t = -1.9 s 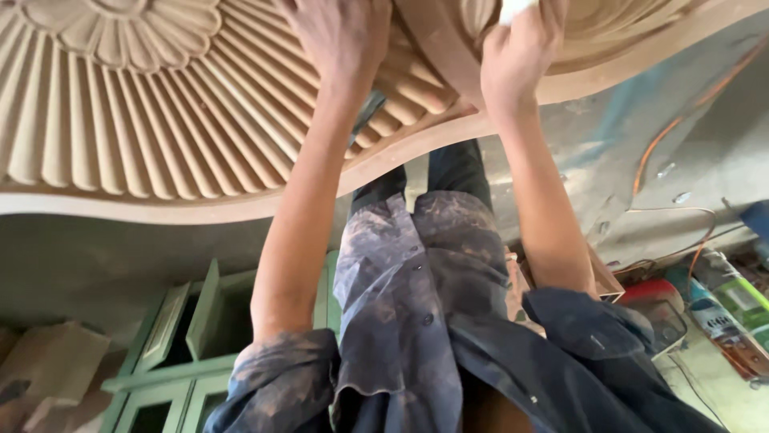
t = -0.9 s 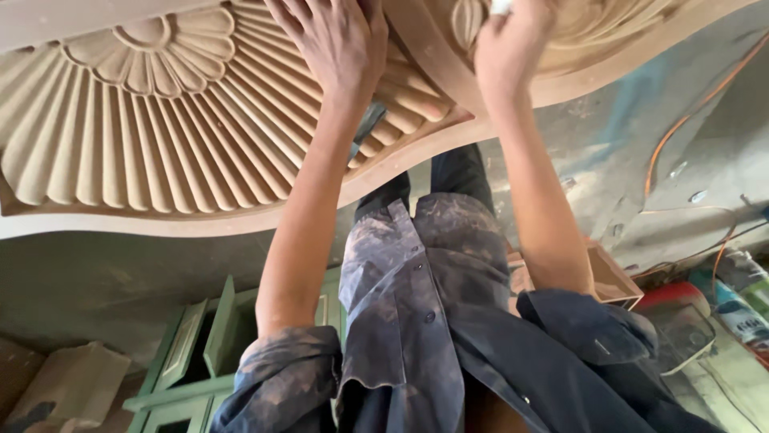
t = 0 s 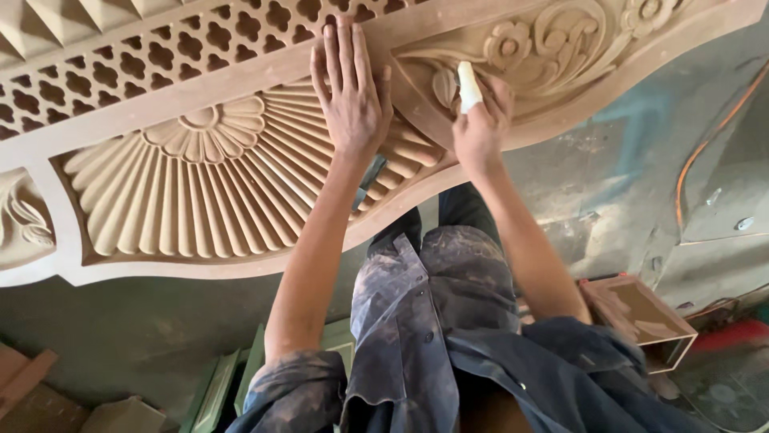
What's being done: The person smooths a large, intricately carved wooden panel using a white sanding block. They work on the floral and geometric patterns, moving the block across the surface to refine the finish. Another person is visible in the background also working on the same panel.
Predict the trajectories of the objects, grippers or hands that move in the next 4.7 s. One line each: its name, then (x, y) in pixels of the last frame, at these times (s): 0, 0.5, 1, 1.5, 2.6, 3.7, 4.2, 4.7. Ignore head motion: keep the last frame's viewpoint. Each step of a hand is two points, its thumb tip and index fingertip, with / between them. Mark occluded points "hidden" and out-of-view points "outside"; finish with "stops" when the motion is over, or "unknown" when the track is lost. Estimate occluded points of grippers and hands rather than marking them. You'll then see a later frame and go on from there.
small dark gray sandpaper piece: hidden (431, 59) (467, 67) (425, 56) (436, 72) (432, 64) hidden hidden
left hand: (383, 65)/(350, 25) (381, 66)/(349, 27) (379, 68)/(350, 33) (379, 70)/(352, 41) (369, 66)/(346, 42) (366, 74)/(349, 53) unknown
right hand: (453, 93)/(453, 66) (458, 86)/(455, 67) (470, 73)/(468, 45) (457, 72)/(447, 58) (450, 86)/(442, 64) (441, 65)/(430, 55) (424, 57)/(422, 55) (425, 57)/(409, 44)

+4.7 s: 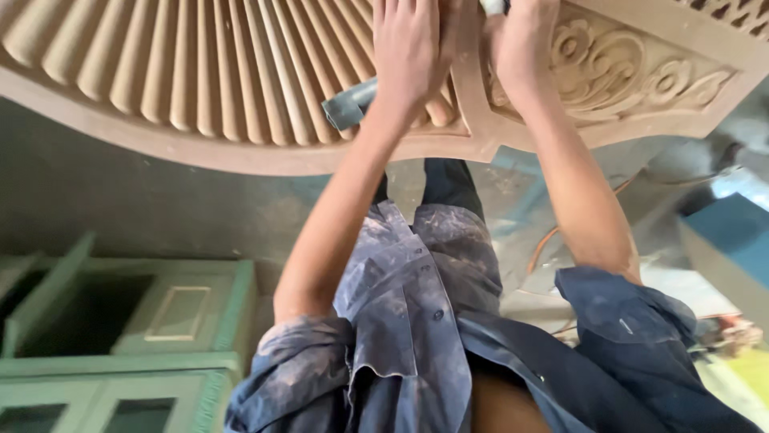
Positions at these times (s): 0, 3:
right hand: (508, 20)/outside (504, 65)/(499, 54)

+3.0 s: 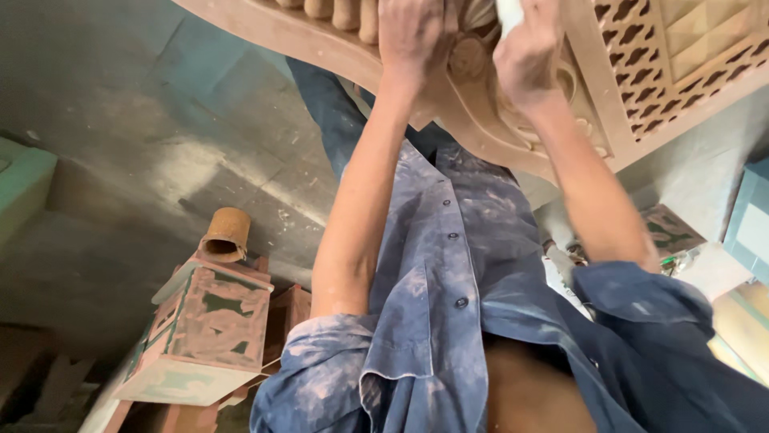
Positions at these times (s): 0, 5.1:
right hand: (497, 52)/(498, 39) (455, 96)/(481, 51)

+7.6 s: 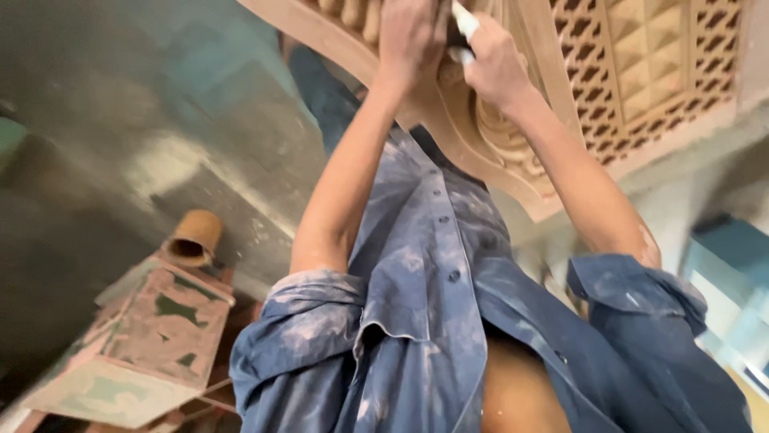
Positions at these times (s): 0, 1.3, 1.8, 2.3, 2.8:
small dark gray sandpaper piece: (457, 35) (529, 68) hidden hidden hidden
right hand: (458, 56)/(459, 28) (531, 77)/(539, 54) (464, 86)/(483, 52) (452, 68)/(467, 45) (462, 87)/(476, 66)

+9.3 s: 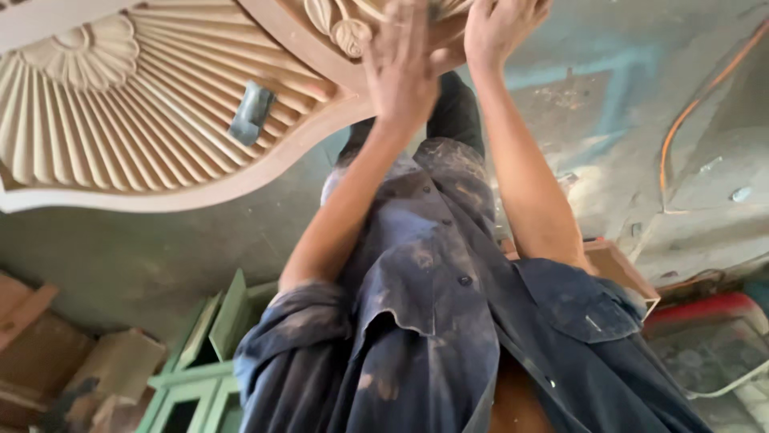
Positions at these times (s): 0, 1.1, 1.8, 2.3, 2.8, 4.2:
small dark gray sandpaper piece: (431, 11) outside (399, 33) (353, 35) hidden hidden
left hand: (440, 53)/(425, 3) (393, 1)/outside (424, 34)/(420, 25) (381, 93)/(361, 100) (369, 117)/(350, 110) (372, 124)/(350, 111)
right hand: outside outside (404, 53)/(373, 48) (350, 22)/(337, 53) (361, 19)/(350, 42) (340, 57)/(339, 68)

